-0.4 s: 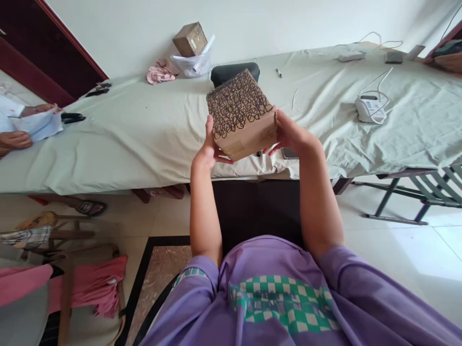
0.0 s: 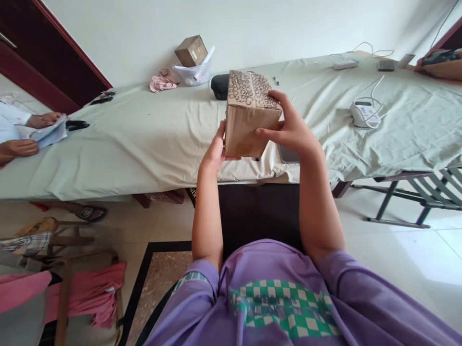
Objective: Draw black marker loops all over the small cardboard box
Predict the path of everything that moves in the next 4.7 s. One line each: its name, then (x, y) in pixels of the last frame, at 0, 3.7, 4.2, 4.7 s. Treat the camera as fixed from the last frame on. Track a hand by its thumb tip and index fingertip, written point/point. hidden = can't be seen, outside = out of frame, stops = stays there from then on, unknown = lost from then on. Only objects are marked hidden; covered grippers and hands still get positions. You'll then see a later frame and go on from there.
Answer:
small cardboard box with black loops: (250, 113) (251, 101) (258, 100) (250, 112)

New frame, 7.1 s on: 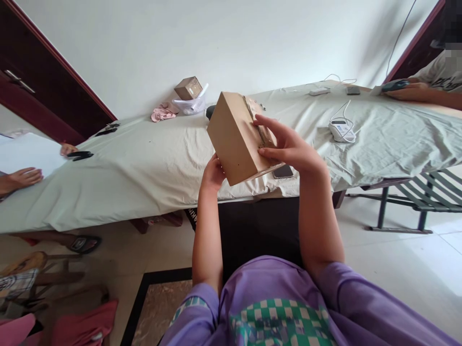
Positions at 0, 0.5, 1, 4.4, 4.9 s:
small cardboard box with black loops: (242, 137) (227, 148) (234, 149) (234, 148) (245, 150)
right hand: (258, 152)/(252, 116) (246, 159)/(241, 111) (249, 157)/(245, 114) (255, 145)/(250, 123) (262, 149)/(262, 111)

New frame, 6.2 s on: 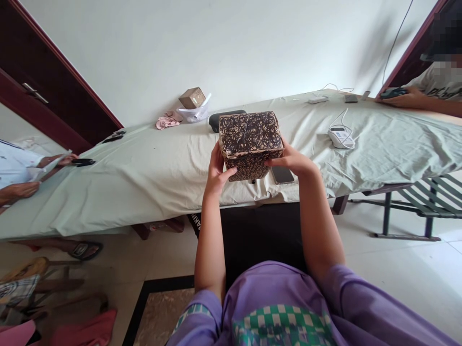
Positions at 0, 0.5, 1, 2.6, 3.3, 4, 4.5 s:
small cardboard box with black loops: (250, 145) (248, 161) (239, 160) (232, 151) (216, 157) (232, 159) (239, 161)
black marker: (254, 181) hidden hidden hidden (271, 150) (288, 128) (249, 159)
left hand: (238, 171)/(221, 140) (237, 167)/(220, 139) (226, 159)/(211, 139) (219, 162)/(205, 144) (208, 171)/(194, 157) (226, 172)/(206, 154) (235, 177)/(221, 155)
right hand: (265, 165)/(261, 127) (264, 150)/(257, 133) unknown

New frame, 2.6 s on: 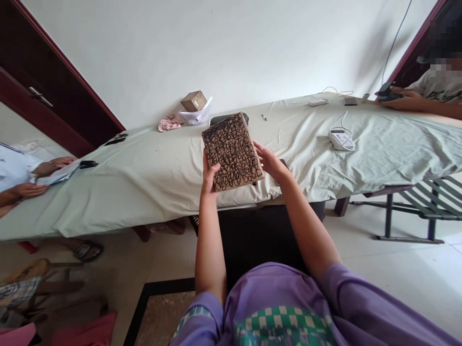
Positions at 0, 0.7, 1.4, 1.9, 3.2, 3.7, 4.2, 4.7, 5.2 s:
small cardboard box with black loops: (232, 153) (216, 160) (232, 161) (240, 163) (241, 164) (235, 161) (231, 158) stops
black marker: hidden (271, 152) (288, 131) (249, 161) (273, 147) (294, 161) (274, 161) (274, 152) (262, 160)
left hand: (220, 164)/(206, 146) (209, 173)/(195, 160) (227, 174)/(207, 156) (236, 179)/(222, 157) (234, 178)/(222, 158) (230, 175)/(218, 158) (227, 174)/(213, 158) stops

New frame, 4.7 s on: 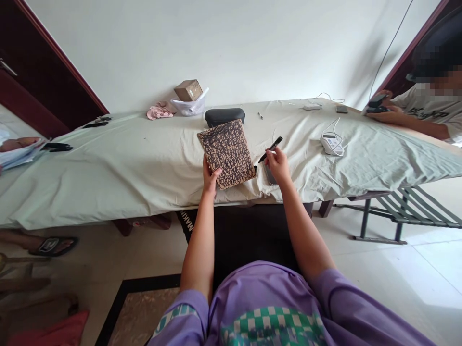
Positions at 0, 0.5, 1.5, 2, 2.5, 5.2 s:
black marker: (270, 150) (257, 158) (257, 152) (250, 139) (250, 138) hidden
dark smartphone: (270, 174) (270, 174) (270, 174) (270, 174) (270, 174) (259, 146)
right hand: (265, 151)/(265, 154) (255, 161)/(256, 165) (252, 162)/(252, 163) (246, 152)/(247, 151) (245, 154)/(247, 154) (271, 134)/(259, 142)

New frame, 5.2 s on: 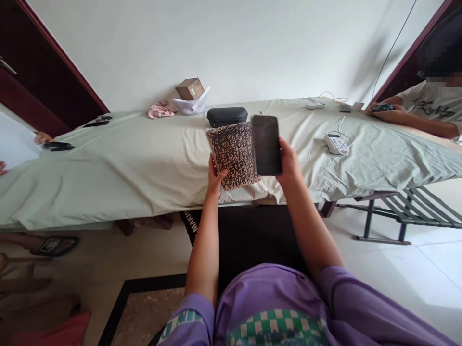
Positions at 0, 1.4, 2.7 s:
small cardboard box with black loops: (233, 156) (232, 150) (246, 149)
dark smartphone: (266, 145) (278, 176) hidden
left hand: (229, 169)/(214, 151) (224, 169)/(213, 150) (199, 169)/(193, 141)
right hand: (279, 133)/(266, 141) (274, 152)/(268, 150) (270, 186)/(294, 120)

